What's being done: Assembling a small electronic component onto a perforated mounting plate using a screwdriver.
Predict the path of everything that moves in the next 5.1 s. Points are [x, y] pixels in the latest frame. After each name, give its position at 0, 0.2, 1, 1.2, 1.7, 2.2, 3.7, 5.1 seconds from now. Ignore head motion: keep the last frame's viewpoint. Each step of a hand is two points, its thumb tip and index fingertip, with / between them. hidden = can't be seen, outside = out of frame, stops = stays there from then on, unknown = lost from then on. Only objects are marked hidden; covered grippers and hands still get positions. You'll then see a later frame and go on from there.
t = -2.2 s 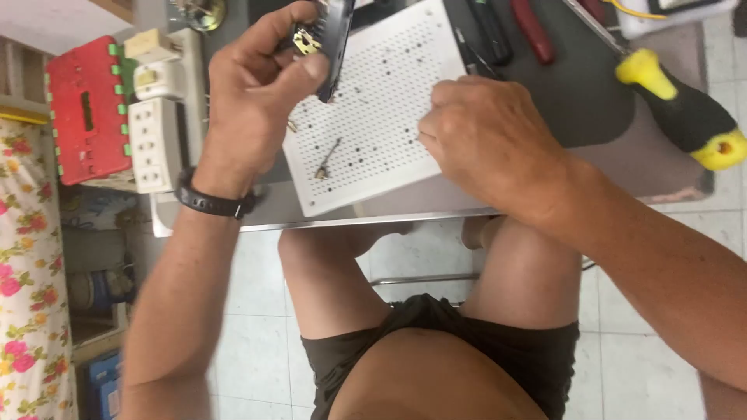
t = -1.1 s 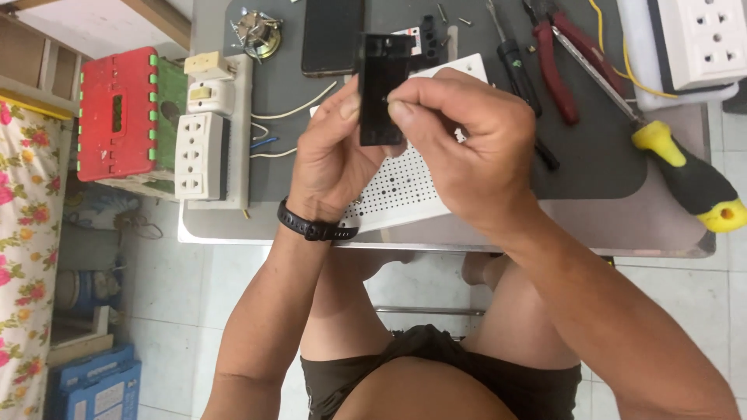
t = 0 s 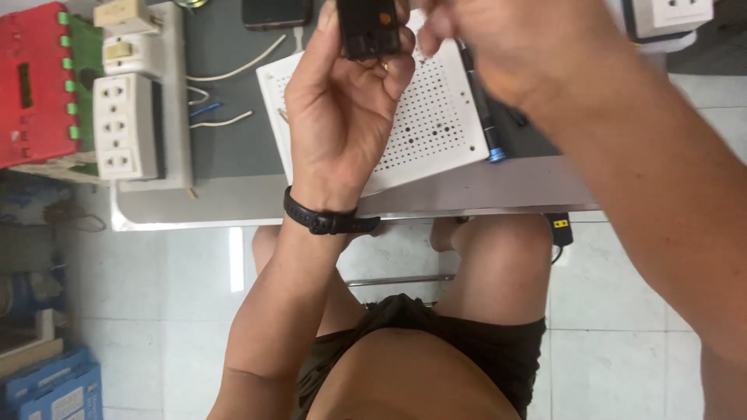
black switch block with metal terminals: [370, 23] [359, 19] [346, 36] [356, 40] [370, 49] [372, 48] [426, 64] [372, 50]
precision screwdriver with blue cap: [482, 107] [482, 107] [500, 91] [537, 52] [488, 86] [482, 79] [509, 102] [489, 80]
small silver screw: outside outside [350, 44] [359, 48] [373, 59] [373, 58] hidden [389, 68]
left hand: [330, 17]/[357, 1] [320, 19]/[336, 1] [328, 62]/[357, 39] [335, 64]/[363, 41] [343, 69]/[379, 43] [346, 67]/[378, 43] [416, 103]/[395, 31] [373, 89]/[355, 23]

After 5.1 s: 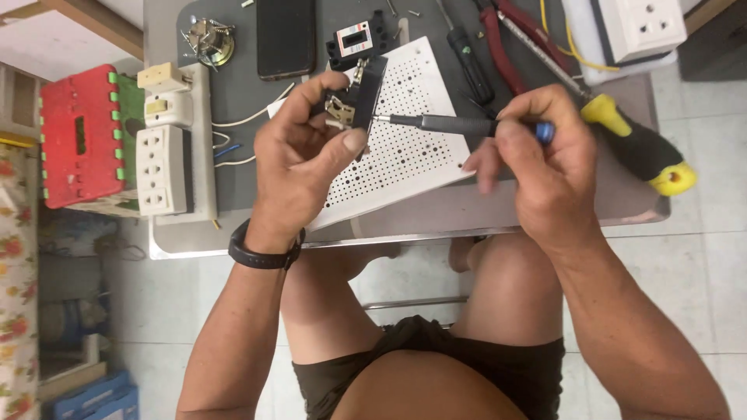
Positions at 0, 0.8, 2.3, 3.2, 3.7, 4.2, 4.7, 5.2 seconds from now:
black switch block with metal terminals: [360, 103] [347, 98] [343, 91] [371, 122] [377, 139] [372, 135] stops
precision screwdriver with blue cap: [458, 125] [435, 128] [433, 124] [529, 113] [521, 115] stops
large yellow and black screwdriver: [633, 140] [633, 140] [633, 140] [633, 140] [633, 140] [617, 137] [646, 133] [592, 229]
small silver screw: [376, 117] [355, 108] [361, 101] hidden hidden hidden hidden hidden
left hand: [361, 136]/[345, 81] [344, 124]/[332, 73] [352, 119]/[332, 66] [366, 149]/[366, 103] [361, 160]/[373, 122] [365, 156]/[366, 113] [362, 147]/[364, 110] [363, 149]/[376, 108]
right hand: [503, 123]/[505, 126] [494, 125]/[486, 141] [474, 134]/[474, 135] [539, 124]/[547, 121] [527, 120]/[536, 120] [608, 132]/[618, 120] [635, 152]/[658, 116] [569, 263]/[612, 216]

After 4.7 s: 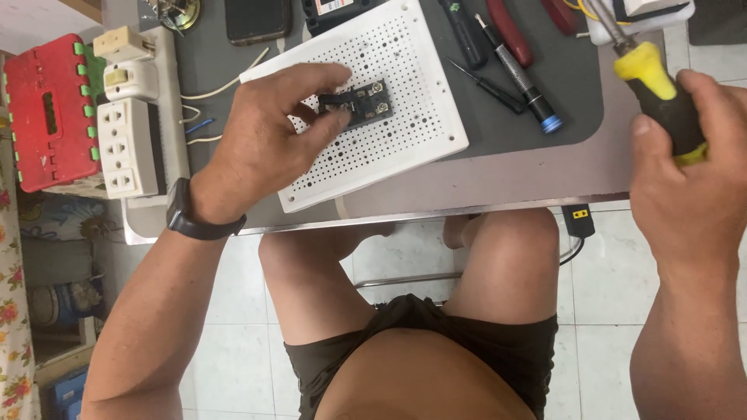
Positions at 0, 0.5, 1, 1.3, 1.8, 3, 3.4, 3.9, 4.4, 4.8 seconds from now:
black switch block with metal terminals: [357, 105] [360, 99] [339, 60] [349, 69] [350, 76] [365, 97] [359, 97] [339, 109] [339, 119] [353, 128]
large yellow and black screwdriver: [662, 99] [597, 206] [509, 257] [510, 251] [509, 257] [481, 248] [496, 287] [583, 88] [564, 66] [572, 87]
left hand: [346, 119]/[347, 75] [348, 122]/[361, 73] [311, 66]/[341, 33] [320, 71]/[348, 33] [330, 74]/[347, 45] [352, 102]/[372, 59] [345, 125]/[359, 56] [345, 134]/[311, 51] [347, 147]/[305, 53] [358, 154]/[342, 62]
right hand: [649, 120]/[679, 79] [571, 243]/[620, 192] [500, 265]/[524, 240] [500, 254]/[526, 231] [505, 263]/[529, 236] [462, 258]/[460, 243] [488, 255]/[477, 297] [575, 102]/[586, 48] [534, 68]/[557, 29] [361, 126]/[350, 110]

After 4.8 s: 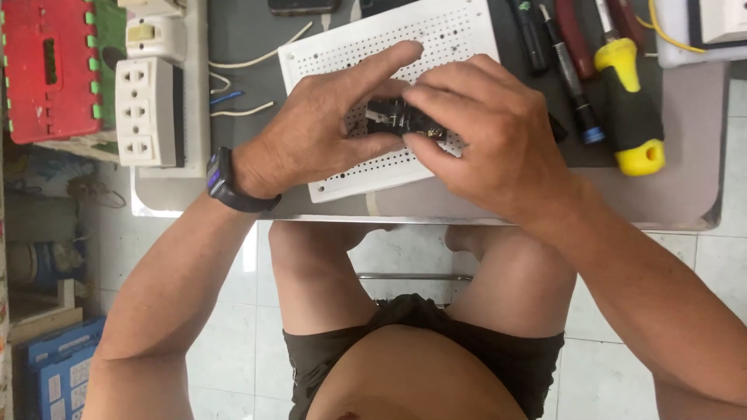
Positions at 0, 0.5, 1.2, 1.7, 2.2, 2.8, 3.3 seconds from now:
black switch block with metal terminals: [409, 119] [408, 121] [406, 137] [408, 144] [410, 145] [408, 139] [410, 130]
small metal contact with copper lead: [349, 150] [349, 150] [349, 150] [349, 150] [349, 150] [328, 149] hidden
left hand: [402, 147]/[412, 46] [405, 142]/[406, 92] [395, 122]/[392, 117] [399, 123]/[381, 142] [377, 167]/[381, 111] [321, 158]/[326, 132] [374, 154]/[369, 129]
right hand: [418, 118]/[412, 99] [416, 119]/[416, 98] [411, 135]/[413, 117] [411, 139]/[414, 124] [426, 150]/[418, 125] [419, 146]/[414, 119] [415, 145]/[415, 109]

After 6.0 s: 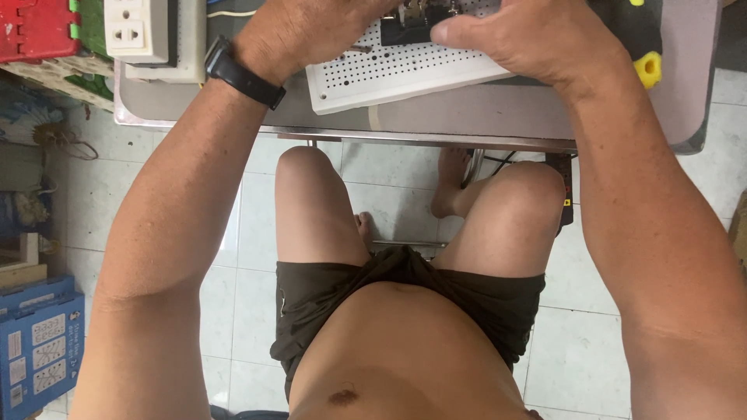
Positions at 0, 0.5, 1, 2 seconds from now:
black switch block with metal terminals: [416, 23] [415, 32] [420, 28] [431, 19]
right hand: [442, 31]/[474, 6] [437, 29]/[466, 20] unknown

